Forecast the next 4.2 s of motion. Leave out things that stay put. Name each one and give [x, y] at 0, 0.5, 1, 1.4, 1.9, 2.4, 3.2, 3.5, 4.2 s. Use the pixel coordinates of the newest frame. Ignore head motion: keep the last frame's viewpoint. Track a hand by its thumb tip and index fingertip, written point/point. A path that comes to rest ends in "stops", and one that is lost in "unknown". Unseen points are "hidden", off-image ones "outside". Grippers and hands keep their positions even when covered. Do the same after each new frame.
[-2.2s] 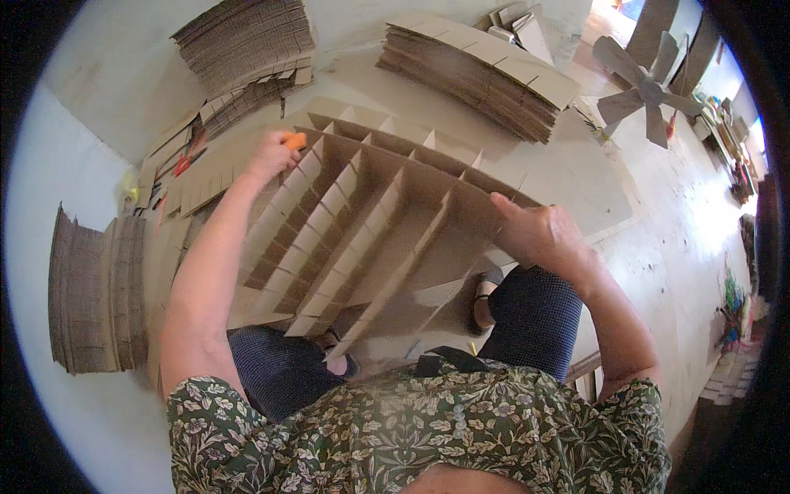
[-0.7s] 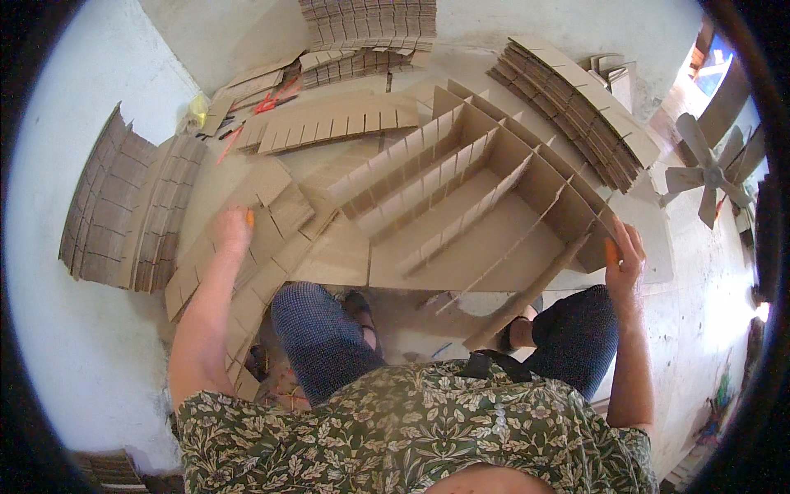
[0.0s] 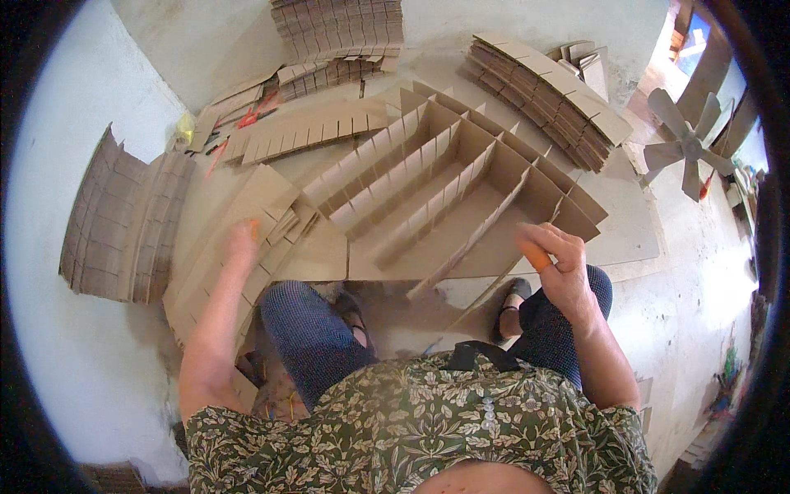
slotted cardboard strip: [228, 247] [241, 245] [410, 229] [546, 133] [537, 145] [522, 151] [499, 156] [504, 162] [510, 178]
left hand: [264, 234]/[250, 217] [248, 225]/[229, 208] [376, 231]/[391, 214] [322, 225]/[317, 201] [336, 265]/[339, 256] [340, 268]/[343, 259] [345, 269]/[346, 261] [330, 252]/[331, 240] [407, 228]/[404, 211]
right hand: [524, 246]/[521, 228] [520, 269]/[517, 252] [496, 249]/[500, 202] [612, 232]/[613, 224] [599, 228]/[597, 218] [590, 212]/[588, 206] [564, 227]/[562, 221] [568, 239]/[568, 236] [568, 251]/[568, 249]

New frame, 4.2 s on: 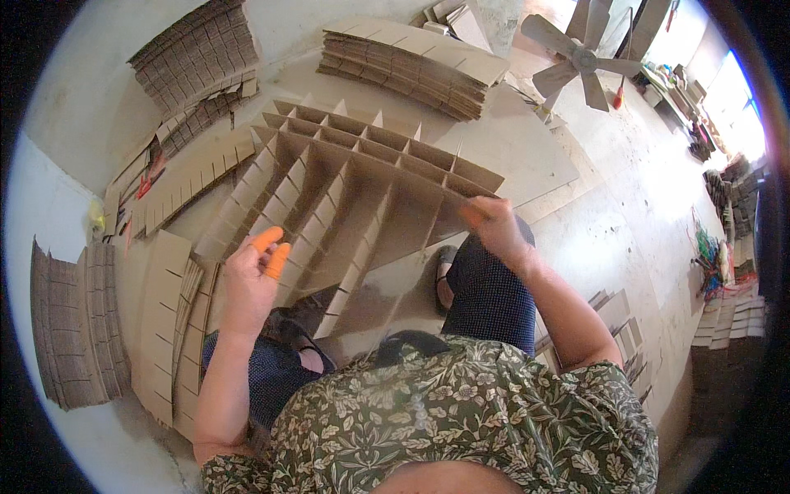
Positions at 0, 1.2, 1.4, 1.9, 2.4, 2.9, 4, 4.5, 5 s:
slotted cardboard strip: [158, 321] [160, 316] [156, 310] [162, 276] [287, 236] [389, 147] [360, 176] [357, 168] [345, 169]
left hand: [285, 250]/[278, 234] [187, 279]/[155, 267] [186, 282]/[165, 272] [177, 253]/[169, 250] [329, 292]/[335, 268] [257, 132]/[249, 99] [237, 220]/[234, 204] [174, 285]/[153, 281] [166, 277]/[161, 277]
right hand: [463, 210]/[463, 207] [512, 193]/[513, 177] [527, 204]/[524, 186] [438, 212]/[417, 213] [413, 195]/[394, 196] [501, 186]/[494, 173] [474, 211]/[474, 208] [481, 200]/[482, 194] [499, 190]/[501, 173]

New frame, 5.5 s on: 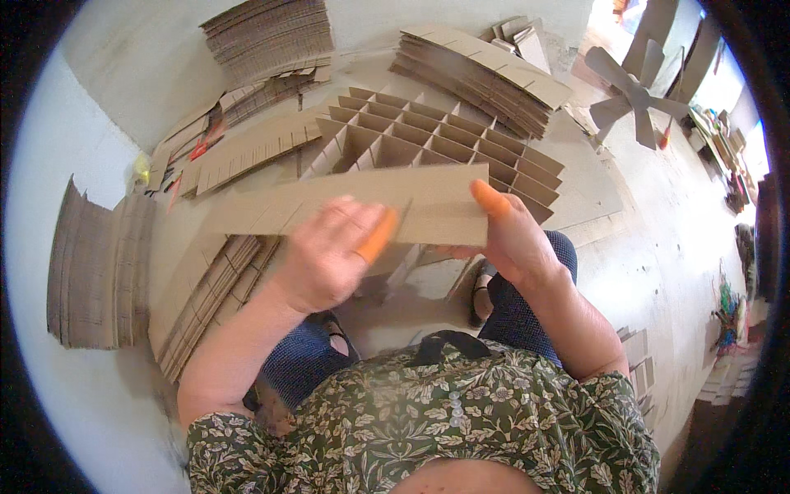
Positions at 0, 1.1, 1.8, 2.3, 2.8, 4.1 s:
slotted cardboard strip: [358, 207] [450, 153] [458, 157] [445, 188] [431, 174] [419, 175]
slotted cardboard strip: hidden hidden hidden hidden [196, 276] [351, 230]
left hand: [363, 249]/[363, 225] [370, 113]/[371, 92] [366, 116]/[371, 99] [362, 152]/[365, 133] [252, 252]/[228, 233] [372, 281]/[379, 257]
right hand: [482, 184]/[453, 200] [543, 216]/[540, 204] [552, 211]/[548, 205] [530, 234]/[536, 210] [542, 215]/[537, 191] [438, 222]/[421, 223]

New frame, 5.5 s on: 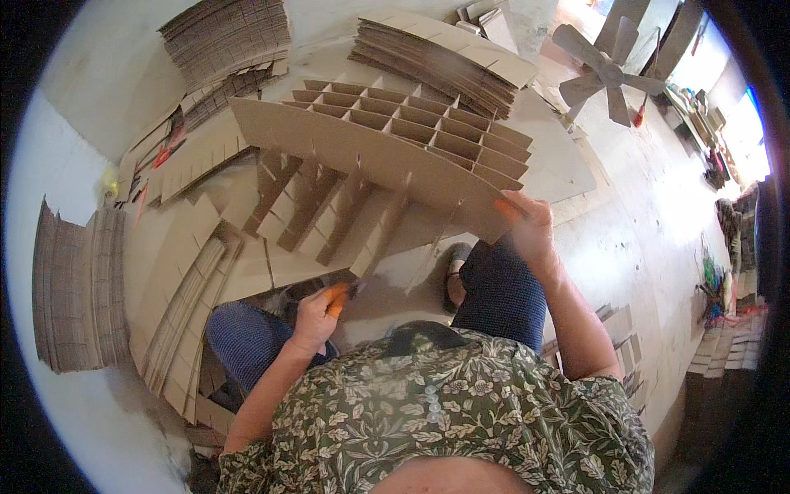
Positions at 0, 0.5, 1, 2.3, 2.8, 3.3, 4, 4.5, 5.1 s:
cardboard divider grid: [383, 148] [383, 148] [382, 167] [384, 143] [384, 143] [384, 143] [384, 143] [370, 152] [380, 141]
slotted cardboard strip: [370, 158] [373, 175] [379, 180] hidden hidden hidden hidden hidden hidden
slotted cardboard strip: hidden hidden hidden [332, 133] [385, 136] [375, 144] [362, 169] stops
slotted cardboard strip: hidden hidden hidden hidden hidden hidden hidden [164, 294] [172, 269]
left hand: [342, 299]/[343, 288] [304, 275]/[302, 259] [225, 224]/[215, 206] [328, 296]/[320, 277] [340, 297]/[340, 286] [345, 298]/[345, 289] [349, 299]/[349, 289] [216, 251]/[189, 238] [224, 237]/[209, 221]
right hand: [499, 206]/[499, 195] [501, 208]/[500, 199] [493, 219]/[492, 212] [495, 182]/[489, 165] [501, 200]/[497, 189] [495, 194]/[495, 185] [477, 204]/[476, 197] [478, 213]/[480, 212] [507, 211]/[511, 193]

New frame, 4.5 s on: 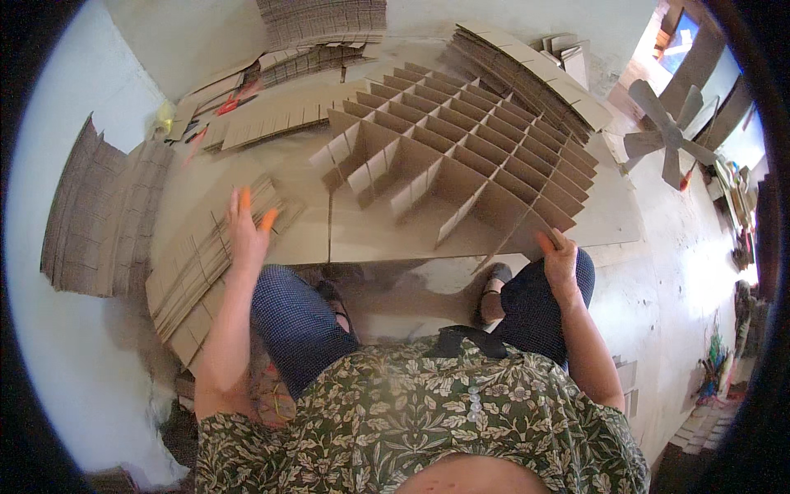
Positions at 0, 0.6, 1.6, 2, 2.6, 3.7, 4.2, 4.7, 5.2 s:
cardboard divider grid: [457, 154] [496, 148] stops
slotted cardboard strip: [204, 241] [219, 217] [436, 124] [465, 152] [451, 162] [446, 169] [444, 181] [438, 187] [449, 174]
left hand: [270, 211]/[245, 191] [281, 199]/[269, 180] [397, 279]/[400, 260] [394, 277]/[398, 265] [400, 283]/[402, 272] stops
right hand: [537, 236]/[539, 236] [566, 241]/[572, 225] [566, 222]/[560, 209] [565, 244]/[562, 238] [547, 247]/[545, 240] [552, 249]/[549, 243] [551, 247]/[550, 241] [537, 256]/[537, 249] [482, 202]/[476, 151]

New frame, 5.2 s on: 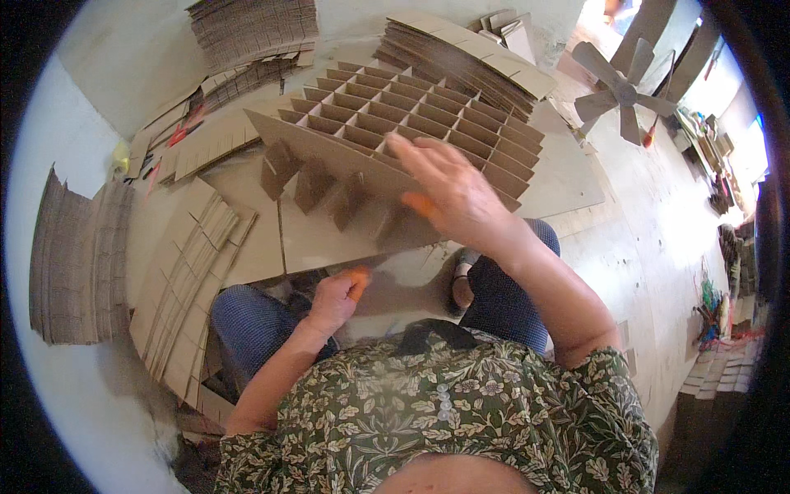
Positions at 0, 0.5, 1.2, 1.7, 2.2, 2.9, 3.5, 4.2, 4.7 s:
slotted cardboard strip: [370, 173] [361, 182] [347, 186] [363, 168] [365, 176] [365, 176] [365, 176] hidden hidden
slotted cardboard strip: hidden hidden [160, 251] [165, 270] [179, 256] [189, 253] [188, 246] [303, 235] [373, 180]
left hand: [363, 283]/[363, 275] [352, 273]/[352, 256] [316, 228]/[302, 206] [228, 220]/[197, 209] [225, 217]/[220, 215] [242, 231]/[229, 212] [225, 213]/[222, 211] [368, 310]/[376, 296] [338, 262]/[341, 248]
right hand: [416, 194]/[398, 145] [404, 196]/[375, 171] [360, 184]/[339, 171] [368, 160]/[351, 149] [357, 170]/[343, 157] [375, 277]/[367, 265] [418, 264]/[413, 252] [423, 219]/[408, 222] [503, 224]/[502, 212]

